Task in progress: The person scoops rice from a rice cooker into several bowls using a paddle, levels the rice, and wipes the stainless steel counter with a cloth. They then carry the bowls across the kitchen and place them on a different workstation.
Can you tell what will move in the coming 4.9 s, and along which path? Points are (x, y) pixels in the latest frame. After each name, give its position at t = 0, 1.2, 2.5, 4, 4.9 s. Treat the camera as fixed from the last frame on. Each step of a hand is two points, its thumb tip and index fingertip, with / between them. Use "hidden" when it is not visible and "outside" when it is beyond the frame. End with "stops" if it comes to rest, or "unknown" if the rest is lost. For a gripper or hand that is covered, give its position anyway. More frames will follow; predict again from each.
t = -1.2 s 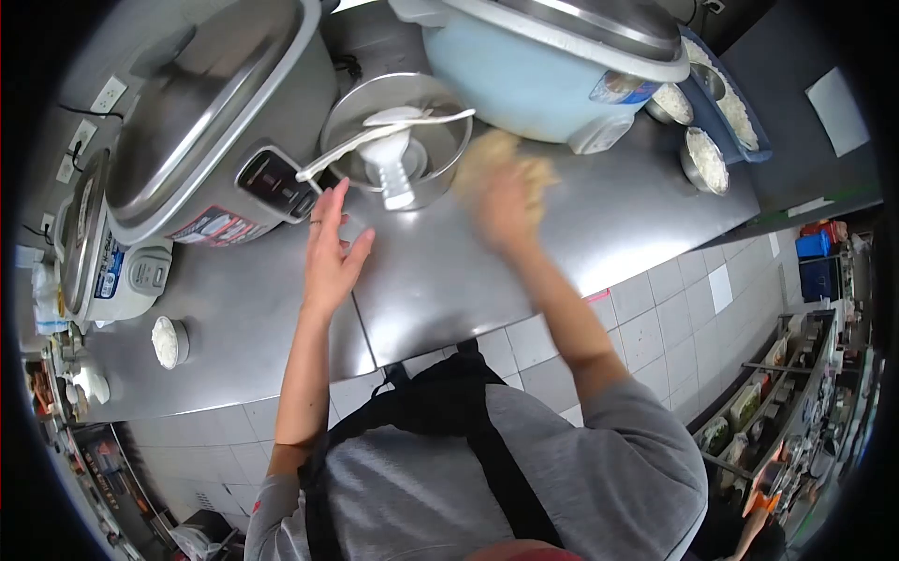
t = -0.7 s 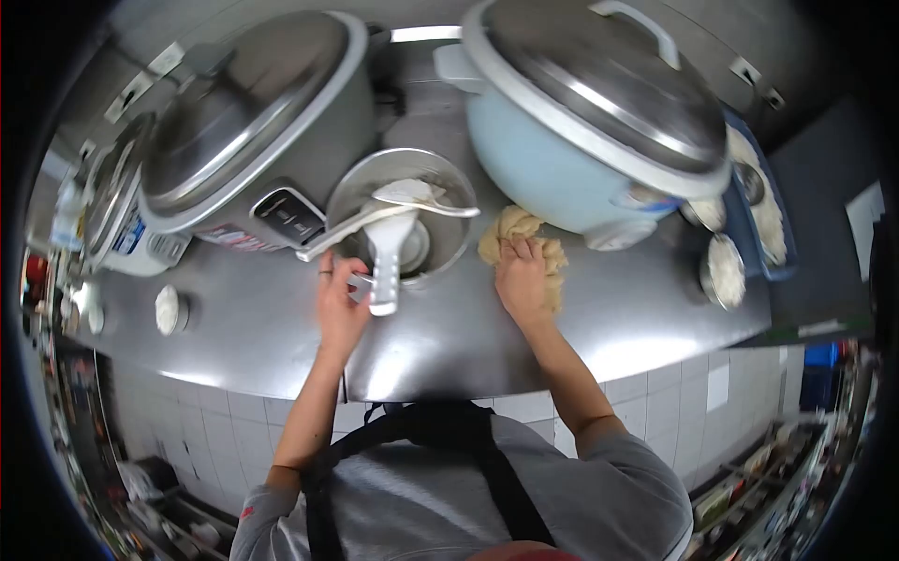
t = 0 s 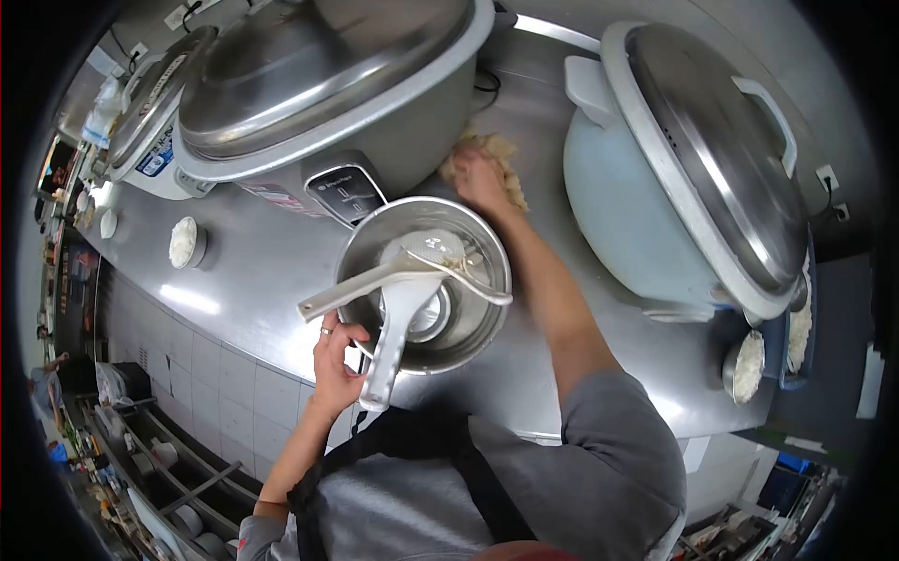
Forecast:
tan wiping cloth: (486, 165) (701, 414) (346, 424) (280, 316) (277, 315)
steel pot with rice paddles: (424, 285) (525, 214) (485, 220) stops
left hand: (383, 357)/(366, 338) (484, 273)/(440, 231) (292, 490)/(266, 477) (160, 292)/(158, 269) (179, 265)/(182, 243)
right hand: (460, 174)/(456, 167) (695, 425)/(703, 418) (363, 421)/(340, 405) (287, 347)/(274, 343) (282, 339)/(274, 309)

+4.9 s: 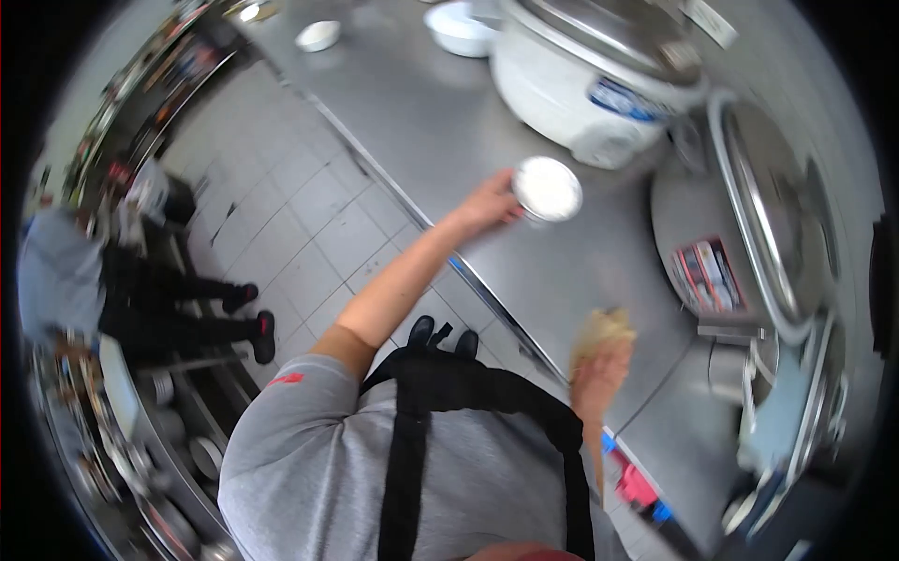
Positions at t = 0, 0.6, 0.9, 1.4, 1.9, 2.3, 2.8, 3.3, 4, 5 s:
tan wiping cloth: (601, 344) (435, 99) (327, 54) (382, 54) (396, 30) (350, 29) (339, 25) (590, 296) (491, 208) hidden
small metal bowl of rice: (545, 189) (548, 188) (548, 188) (548, 188) (548, 188) (548, 188) (548, 188) (548, 188) (430, 105) (309, 24)
left hand: (517, 202)/(519, 175) (322, 160)/(318, 144) (266, 133)/(268, 123) (406, 23)/(401, 20) outside/(462, 11) outside outside (370, 10)/(379, 6) (306, 50)/(300, 42) (286, 33)/(300, 21)
right hand: (587, 364)/(606, 339) (460, 134)/(483, 112) (366, 85)/(359, 83) (445, 96)/(446, 74) (448, 66)/(488, 53) (364, 84)/(375, 66) (335, 68)/(336, 56) (566, 323)/(597, 310) (452, 136)/(470, 118) (305, 26)/(317, 16)

